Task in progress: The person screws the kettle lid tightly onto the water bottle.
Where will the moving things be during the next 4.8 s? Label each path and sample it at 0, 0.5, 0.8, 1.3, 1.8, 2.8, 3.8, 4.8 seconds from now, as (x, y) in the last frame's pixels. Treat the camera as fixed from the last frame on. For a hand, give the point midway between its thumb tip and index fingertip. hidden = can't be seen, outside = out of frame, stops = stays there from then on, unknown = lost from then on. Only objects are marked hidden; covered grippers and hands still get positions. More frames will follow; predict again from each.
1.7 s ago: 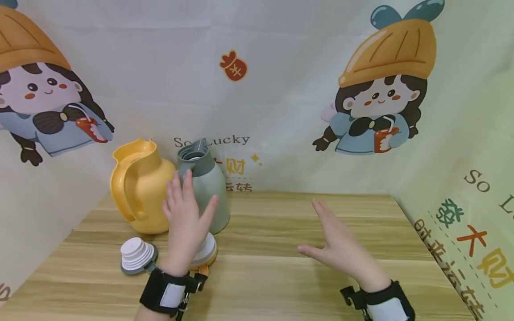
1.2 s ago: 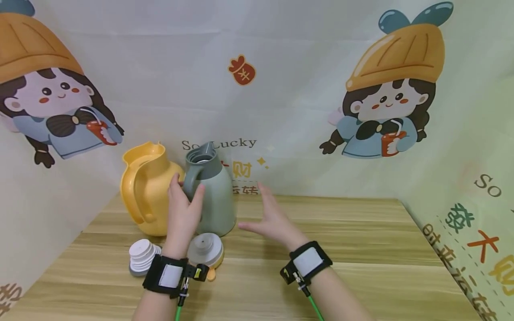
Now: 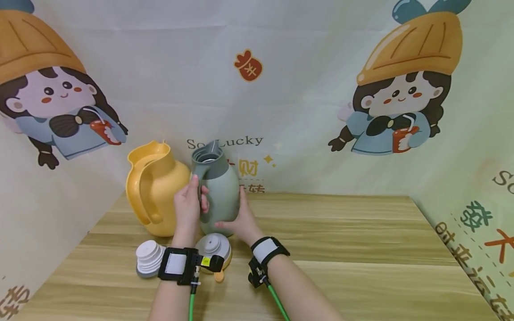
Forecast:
green thermos kettle: (216, 189) (216, 187) (217, 187) (222, 181) (246, 178) (301, 222) (315, 242) (318, 247)
left hand: (200, 182) (200, 184) (202, 187) (208, 185) (232, 187) (299, 222) (319, 241) (326, 259)
right hand: (225, 200) (225, 199) (226, 199) (232, 192) (254, 191) (304, 231) (316, 250) (317, 256)

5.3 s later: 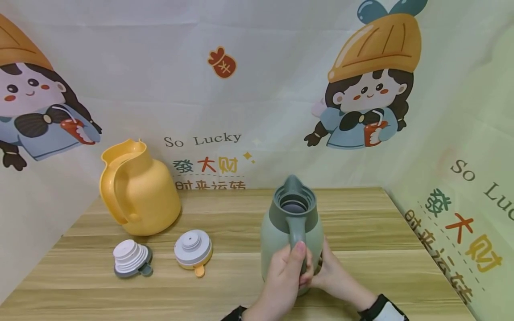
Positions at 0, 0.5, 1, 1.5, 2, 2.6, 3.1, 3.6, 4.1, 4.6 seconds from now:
left hand: (298, 248) (295, 246) (244, 243) (176, 228) (135, 229) (111, 226) (113, 232) (125, 241) (137, 249) (137, 250)
right hand: (294, 247) (300, 244) (314, 230) (309, 231) (291, 237) (281, 236) stops

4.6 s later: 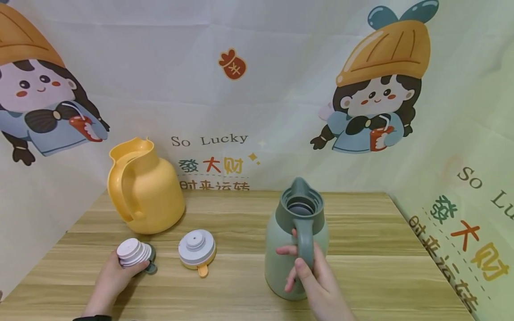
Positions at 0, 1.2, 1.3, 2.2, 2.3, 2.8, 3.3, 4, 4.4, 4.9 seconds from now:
green and white screw lid: (136, 255) (132, 258) (132, 257) (141, 250) (141, 249) (140, 240) (137, 238) (140, 233) (142, 228) (153, 222)
left hand: (141, 248) (137, 248) (137, 248) (143, 243) (143, 241) (141, 229) (136, 226) (131, 220) (129, 213) (136, 208)

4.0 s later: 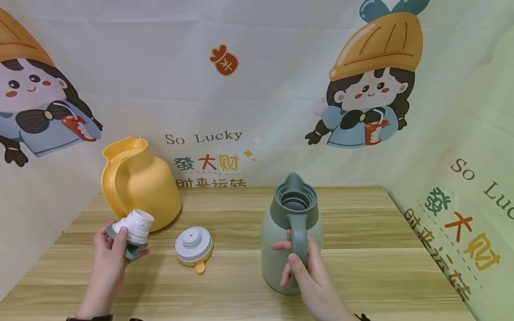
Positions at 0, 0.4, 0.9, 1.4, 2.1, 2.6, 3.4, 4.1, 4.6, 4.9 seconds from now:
green and white screw lid: (133, 232) (133, 226) (142, 220) (149, 216) (157, 212) (163, 207) (173, 202) (182, 199) (194, 199) (202, 196)
left hand: (126, 219) (124, 212) (131, 207) (140, 205) (148, 200) (155, 194) (169, 190) (184, 189) (199, 189) (207, 190)

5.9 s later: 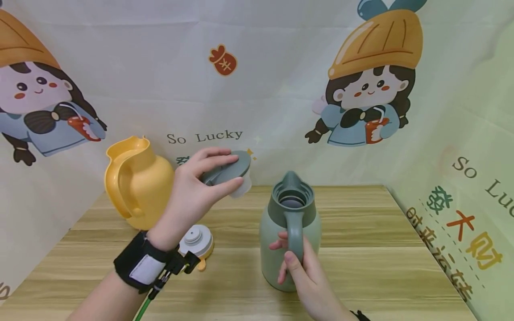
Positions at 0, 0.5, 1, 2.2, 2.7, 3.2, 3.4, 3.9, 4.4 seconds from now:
green and white screw lid: (230, 172) (253, 155) (274, 151) (297, 177) (298, 183) (298, 188) stops
left hand: (234, 169) (258, 155) (277, 151) (301, 177) (300, 184) (301, 190) (301, 192) stops

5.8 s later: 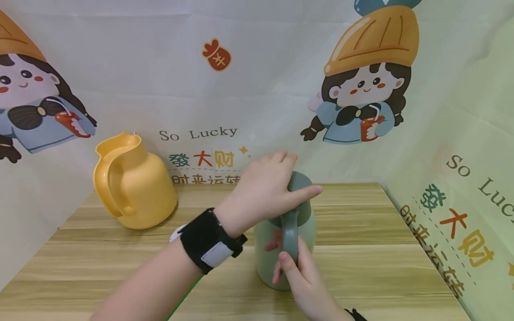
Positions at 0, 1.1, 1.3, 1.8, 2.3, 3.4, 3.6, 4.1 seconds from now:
left hand: (297, 176) (299, 191) (297, 193) (291, 164) (292, 177) (302, 177) (303, 179) (304, 185)

